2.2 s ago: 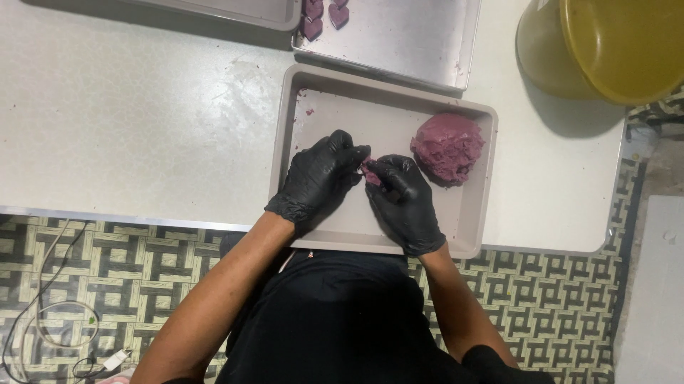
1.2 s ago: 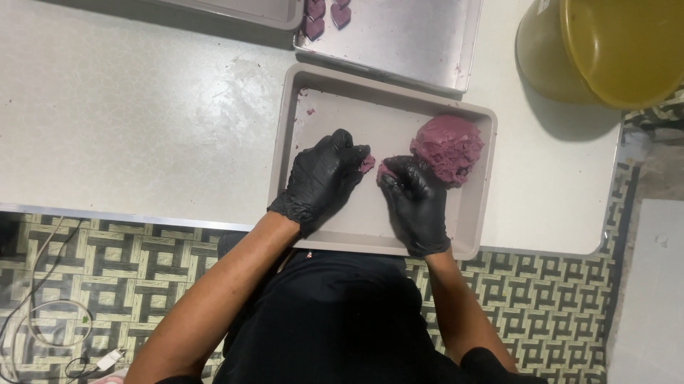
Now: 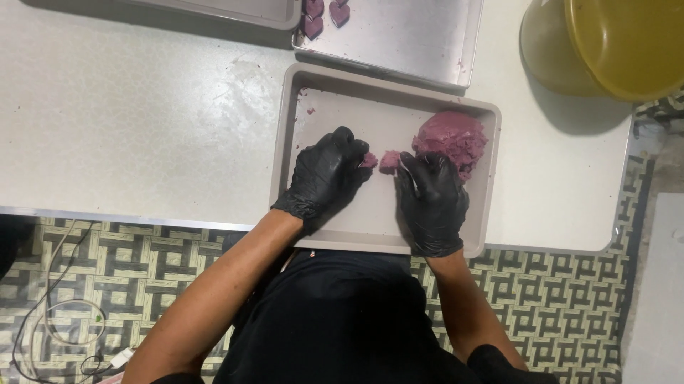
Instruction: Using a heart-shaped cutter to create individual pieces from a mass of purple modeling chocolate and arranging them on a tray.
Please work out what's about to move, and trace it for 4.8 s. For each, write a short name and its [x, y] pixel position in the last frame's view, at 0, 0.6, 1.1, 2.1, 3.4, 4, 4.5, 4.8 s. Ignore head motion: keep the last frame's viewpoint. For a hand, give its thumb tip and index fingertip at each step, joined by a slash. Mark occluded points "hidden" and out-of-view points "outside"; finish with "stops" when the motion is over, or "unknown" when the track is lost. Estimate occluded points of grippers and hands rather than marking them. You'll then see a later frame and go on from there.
small lump of purple modeling chocolate: [389, 161] [398, 157] [393, 147] stops
left hand: [365, 173]/[362, 160] [370, 173]/[365, 153] [354, 173]/[354, 156] [359, 200]/[369, 166] [354, 201]/[354, 158] [364, 175]/[359, 166] [357, 179]/[350, 170] [350, 176]/[353, 156]
right hand: [404, 169]/[405, 157] [404, 160]/[409, 150] [372, 181]/[373, 173] [366, 172]/[376, 157] [375, 175]/[362, 163] [376, 175]/[377, 162] [375, 175]/[376, 167] [369, 182]/[376, 166]

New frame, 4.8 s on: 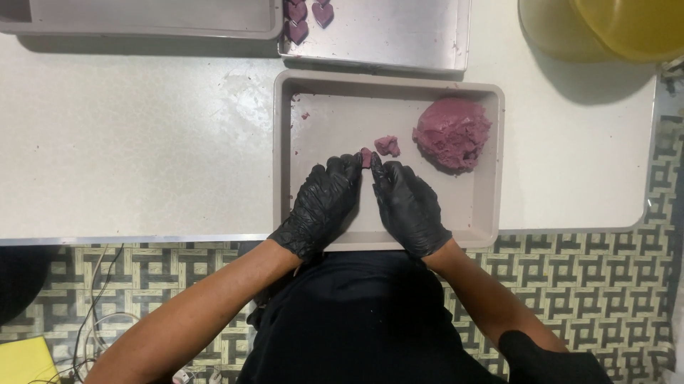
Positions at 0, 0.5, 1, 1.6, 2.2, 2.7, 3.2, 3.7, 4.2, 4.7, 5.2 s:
left hand: [349, 178]/[349, 159] [352, 194]/[355, 156] [366, 194]/[367, 153] [379, 203]/[368, 148] [371, 206]/[362, 161] [369, 211]/[360, 166] [369, 212]/[363, 167] [370, 213]/[362, 165] [369, 213]/[362, 166] [359, 206]/[355, 163] [358, 208]/[352, 162]
right hand: [369, 182]/[374, 166] [368, 172]/[373, 160] [362, 158]/[361, 145] [395, 160]/[394, 153] [381, 166]/[380, 151] [382, 164]/[375, 144] [365, 156]/[360, 139] [390, 162]/[381, 138] [380, 179]/[374, 158] [385, 187]/[375, 170] [378, 175]/[358, 159]

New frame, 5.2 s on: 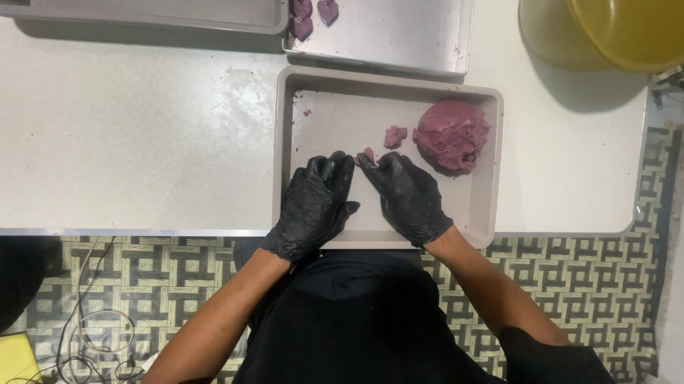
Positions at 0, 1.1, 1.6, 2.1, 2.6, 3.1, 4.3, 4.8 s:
left hand: [357, 205]/[354, 158] [351, 160]/[356, 160] [350, 162]/[353, 160] [349, 165]/[355, 160] [362, 160]/[361, 156] [351, 154]/[356, 157] [360, 163]/[362, 157] [358, 167]/[359, 155]
right hand: [379, 173]/[360, 156] [375, 176]/[379, 158] [364, 163]/[368, 151] [361, 159]/[364, 153] [388, 165]/[393, 155] [379, 179]/[371, 158] [370, 176]/[368, 144] [369, 180]/[370, 144]

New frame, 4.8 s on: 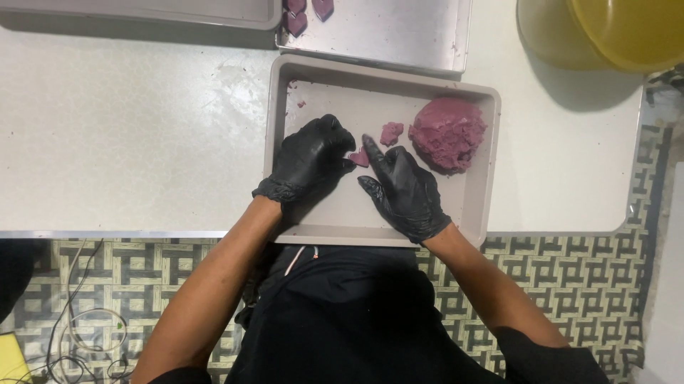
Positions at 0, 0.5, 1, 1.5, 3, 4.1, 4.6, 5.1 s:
left hand: [352, 166]/[353, 154] [354, 161]/[355, 149] [353, 165]/[350, 126] [353, 163]/[352, 124] [352, 160]/[351, 121] [353, 163]/[351, 127] [333, 130]/[345, 110] [334, 124]/[342, 98]
right hand: [364, 180]/[365, 143] [355, 188]/[357, 152] [358, 169]/[352, 148] [355, 142]/[357, 158] [362, 177]/[354, 147] [358, 192]/[354, 153] [353, 190]/[347, 148] [353, 173]/[346, 164]

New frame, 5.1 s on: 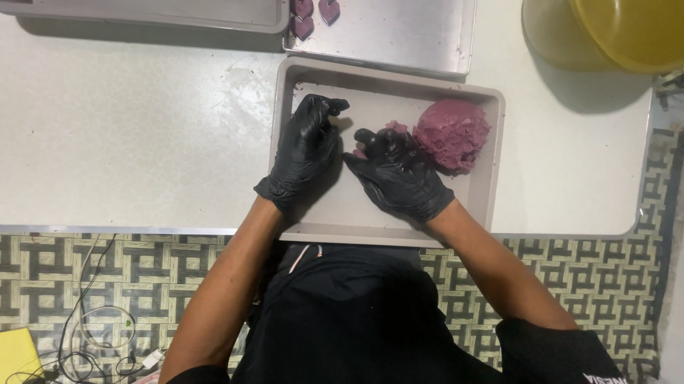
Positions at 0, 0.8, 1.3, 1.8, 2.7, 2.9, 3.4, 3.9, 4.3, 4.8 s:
left hand: [337, 127]/[345, 101] [353, 168]/[355, 154] [354, 162]/[356, 159] [354, 164]/[356, 161] [352, 159]/[354, 157] [352, 161]/[355, 157] [350, 162]/[351, 152] [352, 163]/[350, 154] [357, 161]/[353, 156] [352, 163]/[351, 157]
right hand: [357, 175]/[350, 166] [371, 188]/[364, 159] [370, 171]/[374, 146] [378, 176]/[372, 160] [386, 174]/[361, 154] [384, 166]/[360, 140] [391, 176]/[362, 160] [390, 182]/[369, 162] [369, 180]/[373, 162] [383, 169]/[378, 145]

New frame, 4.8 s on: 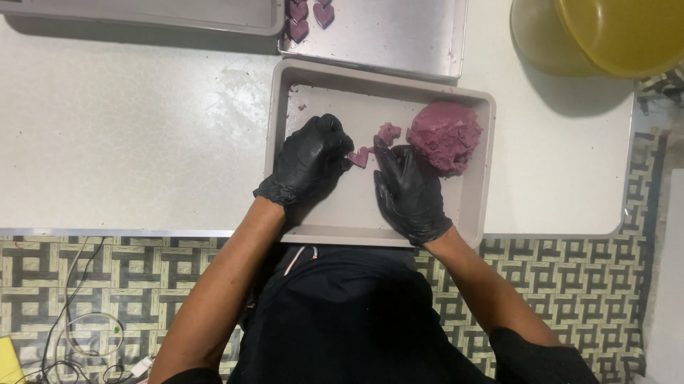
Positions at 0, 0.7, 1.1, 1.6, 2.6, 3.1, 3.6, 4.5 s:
heart-shaped metal cutter: [358, 158] [357, 158] [358, 157] [359, 157] [359, 157] [359, 156] [356, 155] [354, 134]
left hand: [347, 164]/[347, 158] [347, 163]/[346, 158] [344, 164]/[346, 159] [345, 160]/[347, 160] [343, 159]/[342, 162] [346, 161]/[348, 162] [349, 162]/[352, 163] [350, 133]/[344, 138]
right hand: [378, 170]/[374, 146] [361, 173]/[365, 135] [360, 171]/[357, 150] [359, 173]/[354, 152] [361, 173]/[356, 148] [359, 173]/[355, 147] [360, 170]/[356, 145] [378, 158]/[376, 126]

